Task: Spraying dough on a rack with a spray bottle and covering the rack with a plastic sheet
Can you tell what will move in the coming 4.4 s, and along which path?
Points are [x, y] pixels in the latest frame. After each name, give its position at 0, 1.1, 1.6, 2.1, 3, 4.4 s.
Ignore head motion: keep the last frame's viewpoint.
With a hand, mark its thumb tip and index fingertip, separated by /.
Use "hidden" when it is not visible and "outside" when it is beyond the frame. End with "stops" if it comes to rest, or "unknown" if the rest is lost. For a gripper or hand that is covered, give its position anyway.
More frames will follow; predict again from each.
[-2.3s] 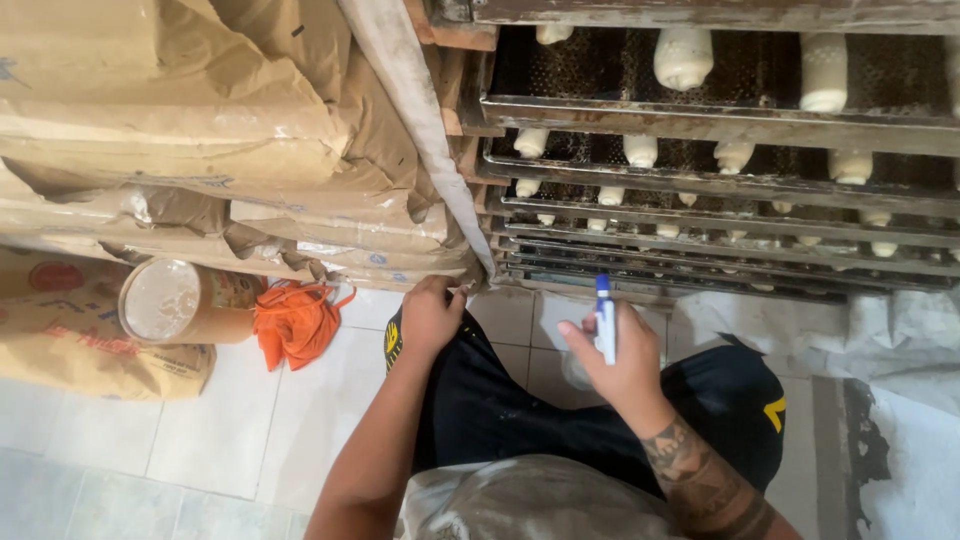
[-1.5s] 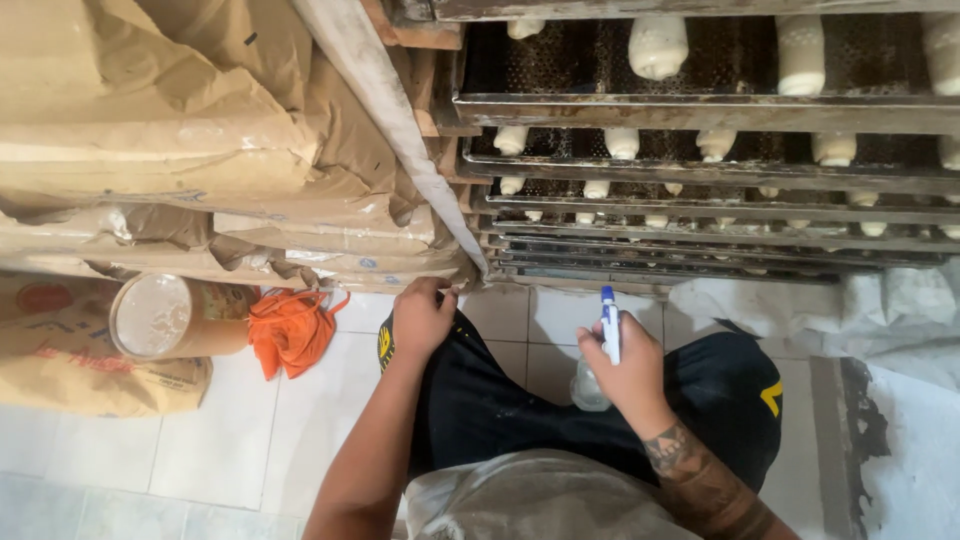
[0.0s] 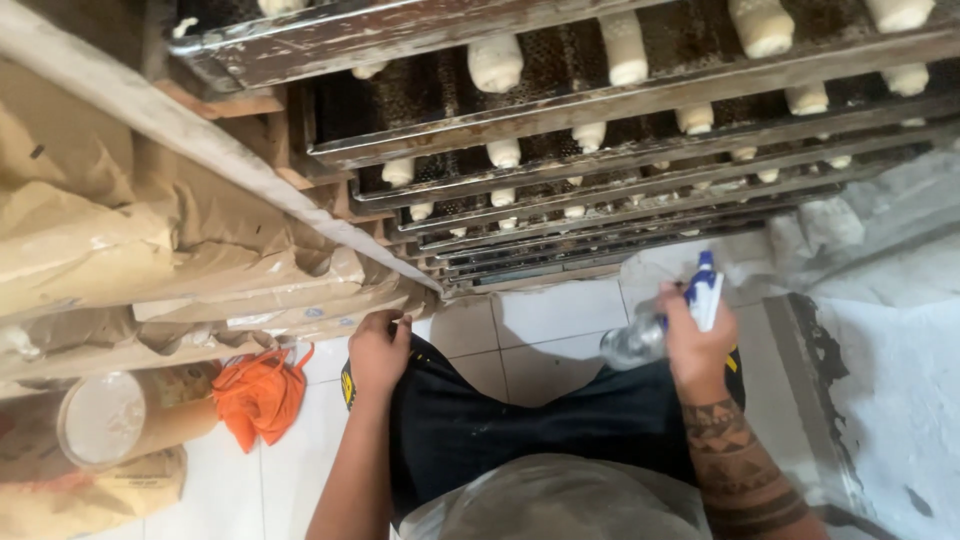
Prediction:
clear spray bottle with blue and white nozzle: [665, 318] [777, 306] [826, 305] [803, 290] [755, 295] [684, 290]
right hand: [660, 295]/[672, 305] [763, 253]/[766, 267] [847, 265]/[840, 261] [798, 261]/[804, 257] [769, 267]/[769, 260] [676, 267]/[684, 267]

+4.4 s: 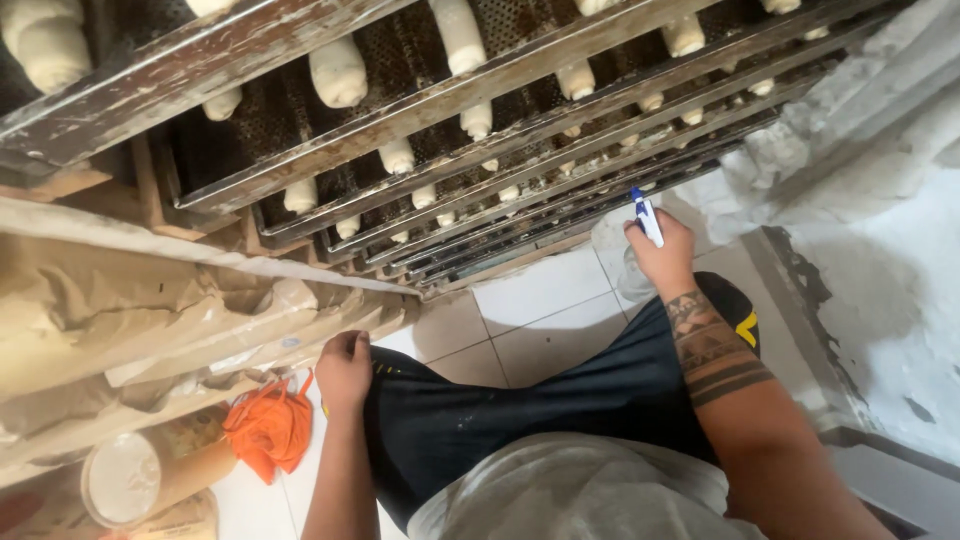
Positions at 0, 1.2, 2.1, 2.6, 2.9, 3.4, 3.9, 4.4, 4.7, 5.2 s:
clear spray bottle with blue and white nozzle: [641, 246] [578, 276] [522, 306] [524, 306] [528, 304] [490, 312] [484, 314] [477, 312] [448, 321] [448, 319]
left hand: [362, 336]/[359, 336] [366, 334]/[363, 333] [546, 313]/[527, 267] [535, 308]/[526, 289] [540, 310]/[526, 282] [508, 313]/[495, 287] [498, 316]/[487, 289] [486, 313]/[477, 292] [460, 317]/[438, 294] [459, 312]/[443, 294]
right hand: [628, 224]/[636, 223] [557, 254]/[570, 245] [514, 331]/[543, 259] [510, 353]/[527, 279] [510, 352]/[528, 284] [509, 366]/[514, 292] [505, 355]/[504, 297] [503, 324]/[497, 316] [512, 321]/[494, 328] [507, 324]/[496, 334]

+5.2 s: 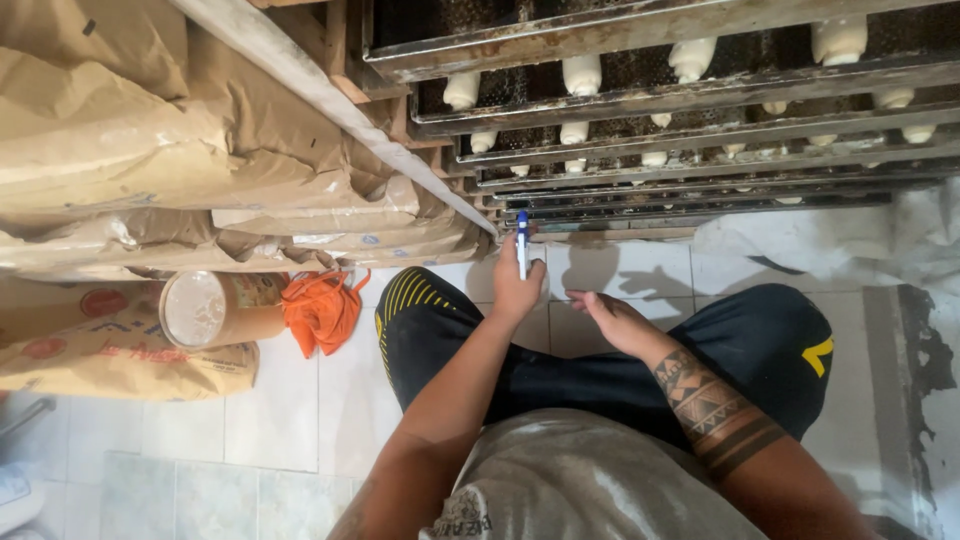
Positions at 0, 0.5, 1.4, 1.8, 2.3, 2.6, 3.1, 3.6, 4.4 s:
clear spray bottle with blue and white nozzle: [526, 264] [533, 274] [562, 267] [561, 265] [585, 266] [593, 265] [604, 253] [660, 253] [709, 256]
left hand: [540, 261]/[530, 237] [544, 275]/[529, 252] [568, 265]/[566, 252] [567, 258]/[564, 253] [597, 257]/[594, 250] [608, 259]/[605, 246] [618, 264]/[610, 214] [482, 265]/[482, 255] [430, 274]/[435, 272]
right hand: [590, 289]/[569, 295] [577, 288]/[570, 297] [573, 290]/[577, 288] [579, 291]/[581, 285] [574, 336]/[581, 313] [587, 316]/[615, 304] [608, 275]/[622, 220] [657, 228]/[665, 227] [721, 227]/[716, 247]

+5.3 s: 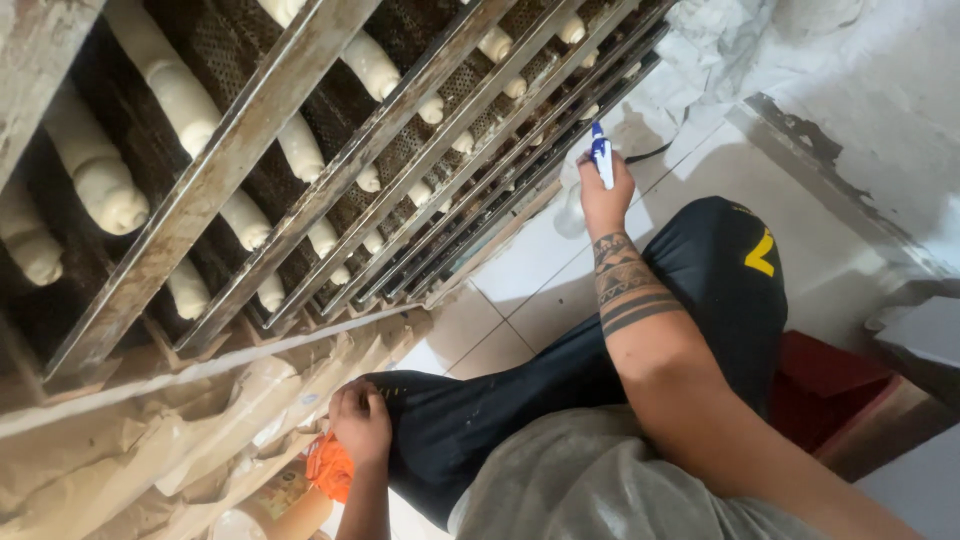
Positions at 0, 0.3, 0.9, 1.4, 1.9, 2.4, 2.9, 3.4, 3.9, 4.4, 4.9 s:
clear spray bottle with blue and white nozzle: [588, 183] [610, 156] [624, 132] [534, 229] [501, 297] [536, 239] [523, 266] [525, 267] [540, 243] [557, 218] [581, 189]
right hand: [585, 160]/[588, 152] [610, 133]/[612, 135] [632, 111]/[630, 106] [514, 226]/[519, 216] [479, 289]/[486, 286] [533, 219]/[535, 217] [496, 264]/[502, 257] [500, 258]/[512, 255] [522, 225]/[532, 221] [550, 187]/[557, 189] [578, 161]/[588, 160]

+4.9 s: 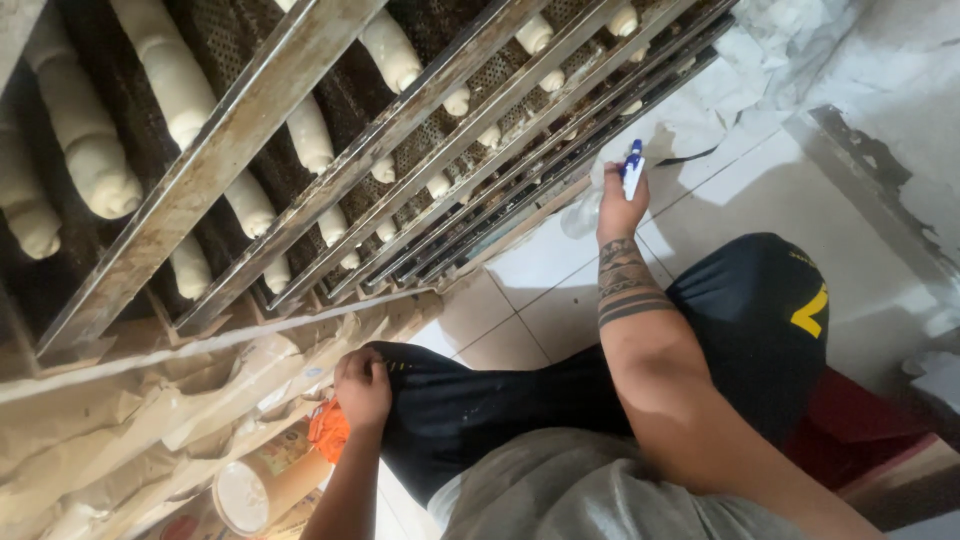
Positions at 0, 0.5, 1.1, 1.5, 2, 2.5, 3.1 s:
clear spray bottle with blue and white nozzle: [609, 192] [619, 177] [639, 170] [574, 220] [530, 268] [394, 466] hidden
left hand: [375, 360]/[376, 356] [375, 357]/[375, 354] [376, 355]/[376, 346] [383, 350]/[380, 345] [357, 375]/[347, 364] unknown
right hand: [610, 162]/[620, 162] [627, 141]/[635, 144] [644, 148]/[651, 138] [554, 203]/[561, 195] [520, 267]/[516, 264] [351, 460]/[345, 377] unknown

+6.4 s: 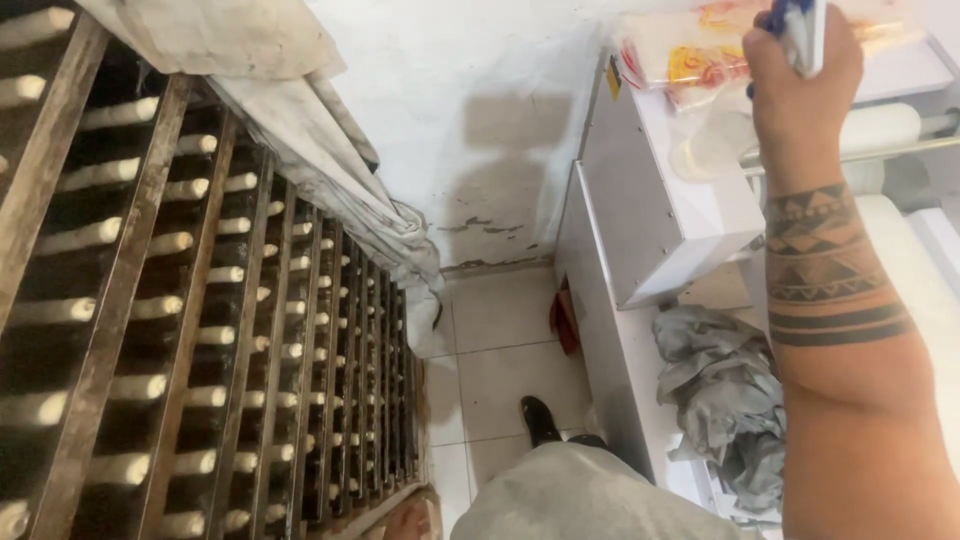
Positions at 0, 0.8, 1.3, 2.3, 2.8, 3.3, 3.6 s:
clear spray bottle with blue and white nozzle: [750, 98] [726, 124] hidden hidden hidden hidden hidden
left hand: [417, 497]/[419, 496] outside outside outside outside outside outside
right hand: [757, 35]/[761, 28] [776, 88]/[814, 50] [548, 295]/[545, 283] outside outside outside outside

